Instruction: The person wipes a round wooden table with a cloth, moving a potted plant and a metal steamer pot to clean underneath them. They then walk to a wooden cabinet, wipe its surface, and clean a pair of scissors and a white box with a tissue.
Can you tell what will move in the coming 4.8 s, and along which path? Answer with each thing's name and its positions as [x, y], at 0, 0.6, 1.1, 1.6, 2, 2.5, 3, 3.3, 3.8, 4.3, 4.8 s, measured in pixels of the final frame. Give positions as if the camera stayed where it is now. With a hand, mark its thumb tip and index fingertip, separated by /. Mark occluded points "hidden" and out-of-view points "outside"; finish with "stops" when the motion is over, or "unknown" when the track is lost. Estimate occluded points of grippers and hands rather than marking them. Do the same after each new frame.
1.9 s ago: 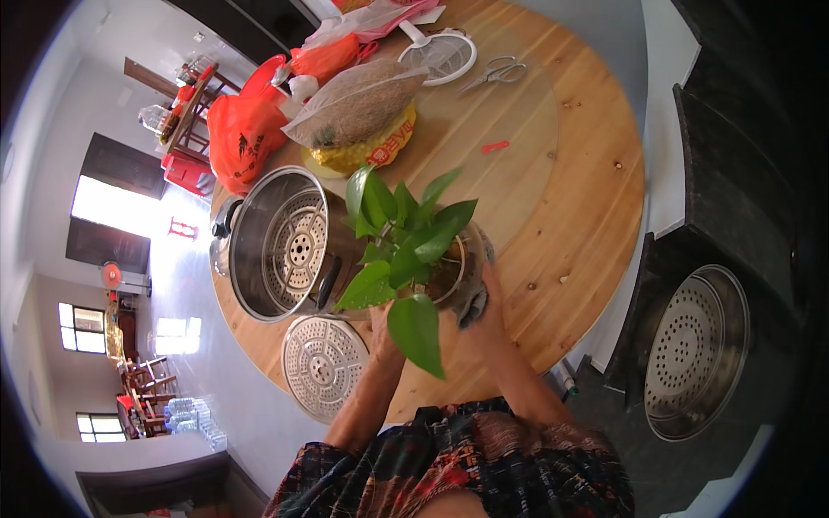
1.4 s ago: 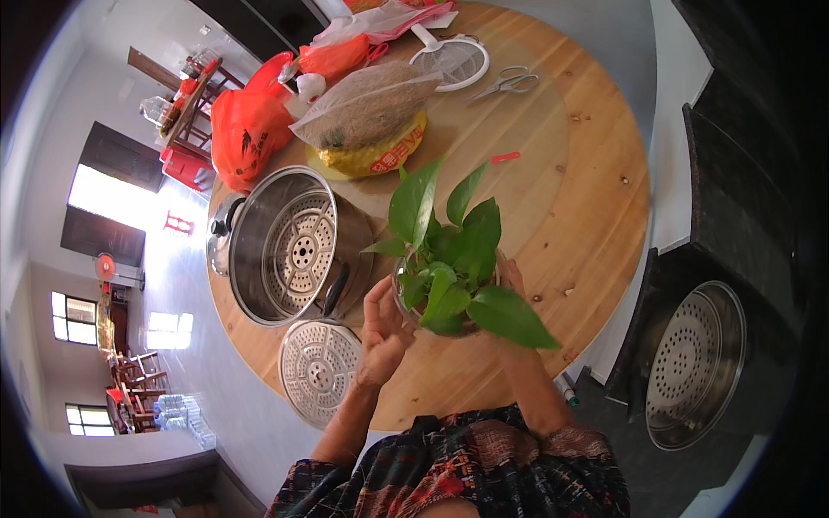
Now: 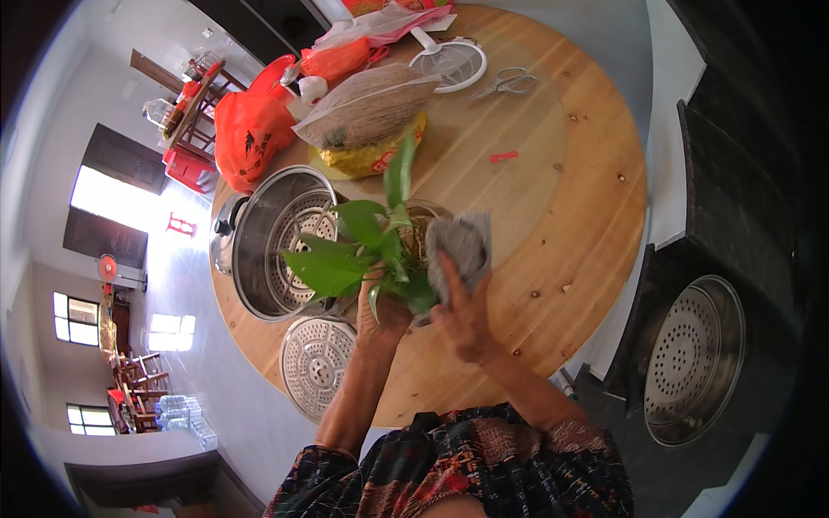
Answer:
green plant in glass vase: [399, 253] [416, 268] [412, 248] [441, 199] [450, 152] [462, 135] [459, 124] stops
grey cloth: [459, 249] [478, 253] [464, 319] [536, 174] [524, 135] [508, 146] [580, 158] [545, 223] [505, 275] [610, 228] [556, 272]
left hand: [372, 265]/[392, 249] [375, 287]/[401, 261] [387, 265]/[405, 249] [413, 211]/[425, 204] [428, 157]/[444, 161] [428, 143]/[441, 149] [457, 303]/[437, 264] [465, 302]/[443, 263] [469, 302]/[449, 259] [422, 366]/[405, 334] [368, 389]/[354, 371]
right hand: [441, 298]/[445, 255] [492, 238]/[464, 217] [469, 288]/[464, 273] [531, 198]/[529, 175] [521, 160]/[519, 139] [511, 174]/[509, 155] [572, 181]/[576, 161] [521, 254]/[534, 226] [505, 312]/[504, 284] [590, 237]/[606, 218] [527, 287]/[545, 264]

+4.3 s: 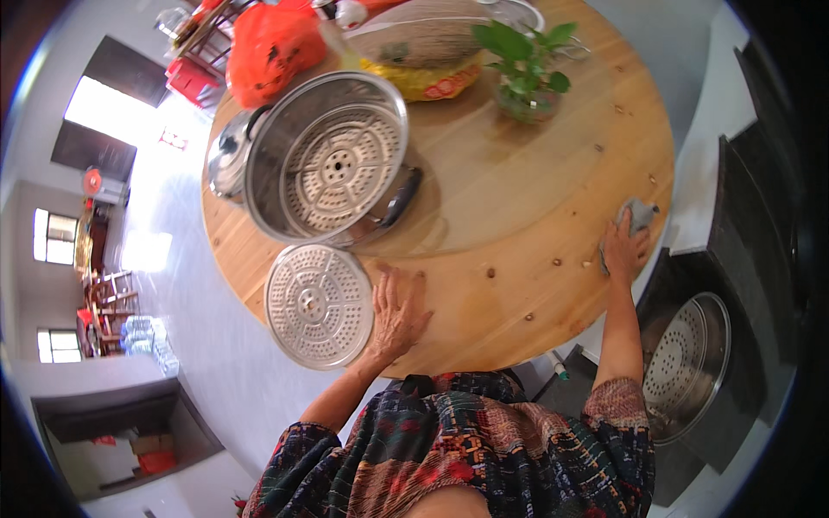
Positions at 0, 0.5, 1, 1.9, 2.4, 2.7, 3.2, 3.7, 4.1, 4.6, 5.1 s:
grey cloth: [631, 223] [577, 248] [449, 273] [498, 327] stops
steel steamer tier with black handles: [683, 366] [683, 366] [683, 366] [683, 366] [685, 349] [682, 360] [687, 354] [676, 346] [473, 146] [307, 132] [327, 134]
flat perforated steel steamer plate: [317, 306] [317, 306] [328, 300] [323, 287] [330, 290] [336, 291] [340, 289] [319, 306] stops
left hand: [430, 314]/[420, 277] [368, 331]/[357, 309] [309, 323]/[277, 310] [298, 316]/[268, 314] [306, 319]/[287, 316] [309, 321]/[302, 320] [309, 318]/[309, 320] [272, 309]/[262, 305] [226, 284]/[242, 233] [255, 231]/[241, 201] [284, 207]/[280, 190]
right hand: [612, 226]/[629, 212] [545, 256]/[566, 238] [429, 300]/[437, 274] [640, 391]/[670, 399] [663, 408]/[650, 408] [655, 416]/[644, 412] [666, 407]/[653, 404] [621, 434]/[624, 417] [579, 300]/[581, 253] [437, 63]/[437, 60] [417, 70]/[423, 77]

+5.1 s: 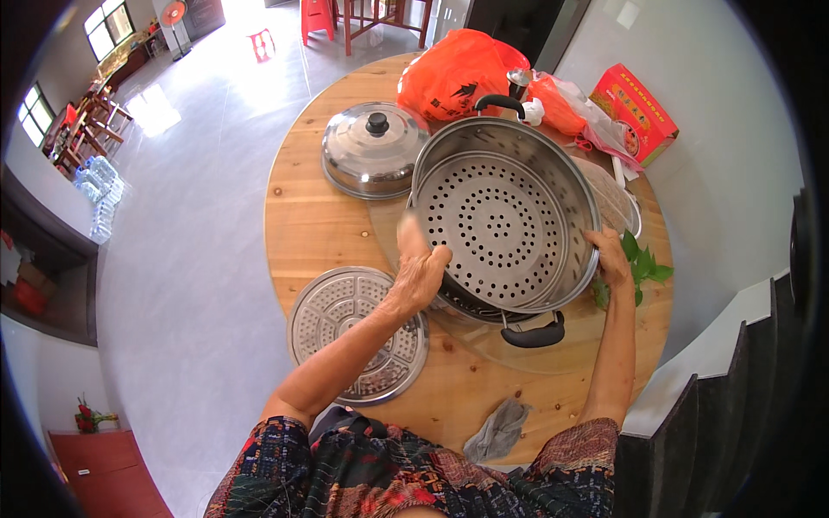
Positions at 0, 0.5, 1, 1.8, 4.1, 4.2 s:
flat perforated steel steamer plate: [358, 335] [358, 335] [358, 335] [358, 335] [532, 507] [538, 508]
left hand: [440, 249]/[431, 224] [436, 260]/[435, 250] [428, 242]/[423, 251] [319, 248]/[328, 251] [444, 465]/[456, 477] [450, 466]/[463, 480]
right hand: [589, 232]/[584, 237] [583, 241]/[580, 243] [581, 235]/[579, 240] [430, 371]/[420, 356] [533, 455]/[550, 456] [537, 452]/[554, 452]

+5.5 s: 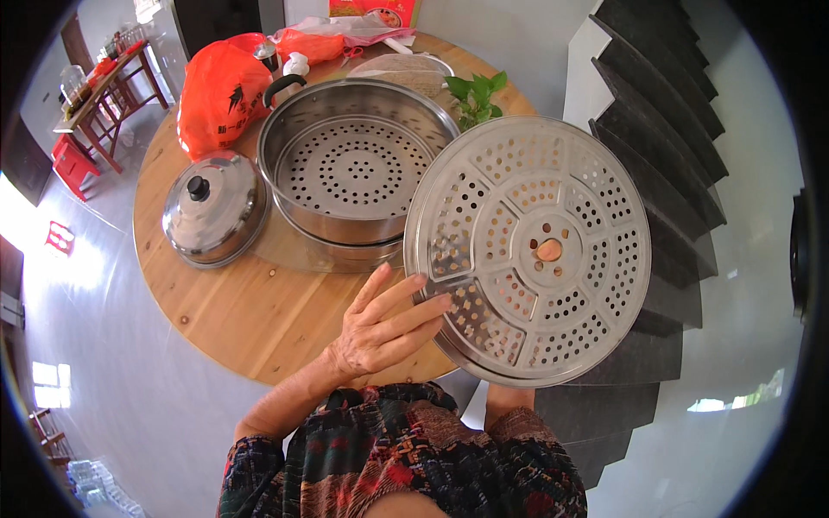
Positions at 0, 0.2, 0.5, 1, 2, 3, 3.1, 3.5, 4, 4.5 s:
flat perforated steel steamer plate: [531, 251] [512, 256] [504, 264] [501, 256] [508, 270] [393, 141] [387, 142] [400, 144] [374, 148] [366, 151]
left hand: [420, 323]/[439, 320] [420, 320]/[448, 304] [411, 323]/[436, 312] [391, 323]/[419, 323] [382, 286]/[403, 282] [318, 229]/[343, 227] [322, 227]/[342, 229] [302, 209]/[313, 220] [291, 179]/[293, 199] [292, 187]/[293, 205]
right hand: [492, 219]/[499, 210] [490, 223]/[497, 216] [489, 251]/[496, 245] [492, 302]/[495, 296] [521, 251]/[514, 246] [399, 148]/[433, 148] [390, 151]/[424, 150] [399, 139]/[436, 147] [366, 144]/[397, 146] [358, 150]/[383, 153]

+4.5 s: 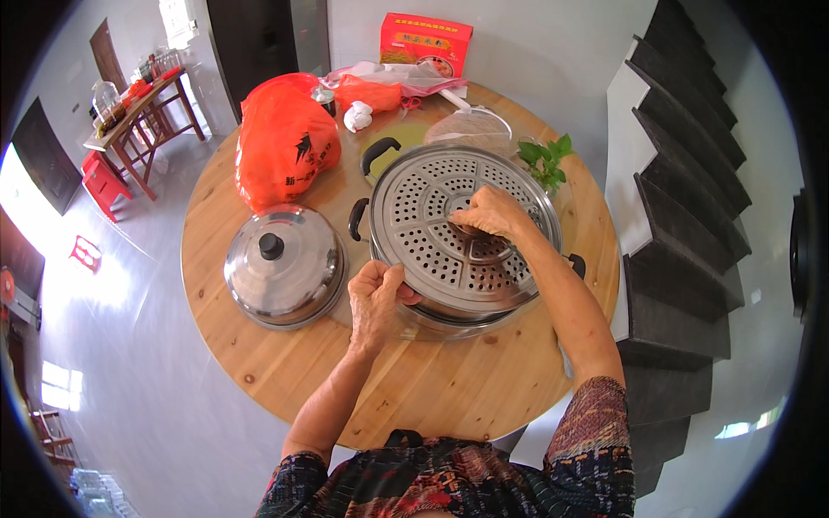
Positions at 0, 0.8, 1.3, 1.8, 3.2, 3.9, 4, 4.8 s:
grey cloth: [565, 355] [565, 355] [565, 355] [565, 355] [565, 355] [565, 355] [565, 355] [566, 332]
domed steel lid with black knob: [284, 265] [284, 265] [284, 265] [284, 265] [452, 204] [494, 207] [493, 206] [482, 205]
left hand: [399, 264]/[399, 281] [368, 253]/[370, 264] [393, 268]/[392, 255] [306, 255]/[269, 242] [462, 140]/[439, 109] [510, 162]/[493, 137] [508, 163]/[492, 137] [533, 292]/[545, 270]
right hand: [453, 222]/[474, 225] [532, 224]/[552, 197] [569, 259]/[583, 239] [599, 284]/[597, 274] [528, 360]/[524, 360] [561, 367]/[554, 367] [560, 367]/[552, 367] [559, 343]/[568, 321]

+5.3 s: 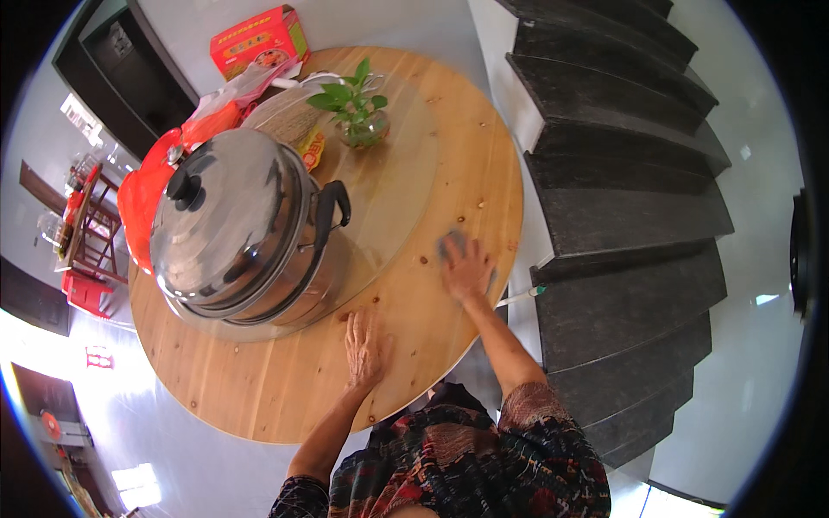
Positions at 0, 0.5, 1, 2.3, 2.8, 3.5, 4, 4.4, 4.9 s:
grey cloth: [456, 251] [412, 322] [466, 224] [459, 142] [403, 187] [403, 130] [414, 161] [396, 216] [439, 221]
left hand: [390, 339]/[376, 313] [403, 334]/[385, 308] [402, 341]/[385, 313] [446, 256]/[412, 238] [437, 273]/[403, 254] [439, 273]/[405, 259] [438, 261]/[406, 248] [412, 299]/[389, 278] [294, 384]/[267, 380]
right hand: [448, 264]/[448, 242] [418, 339]/[413, 315] [463, 233]/[461, 211] [459, 149]/[457, 132] [414, 197]/[400, 179] [388, 116]/[384, 104] [409, 170]/[404, 151] [394, 230]/[385, 209] [416, 204]/[411, 182]

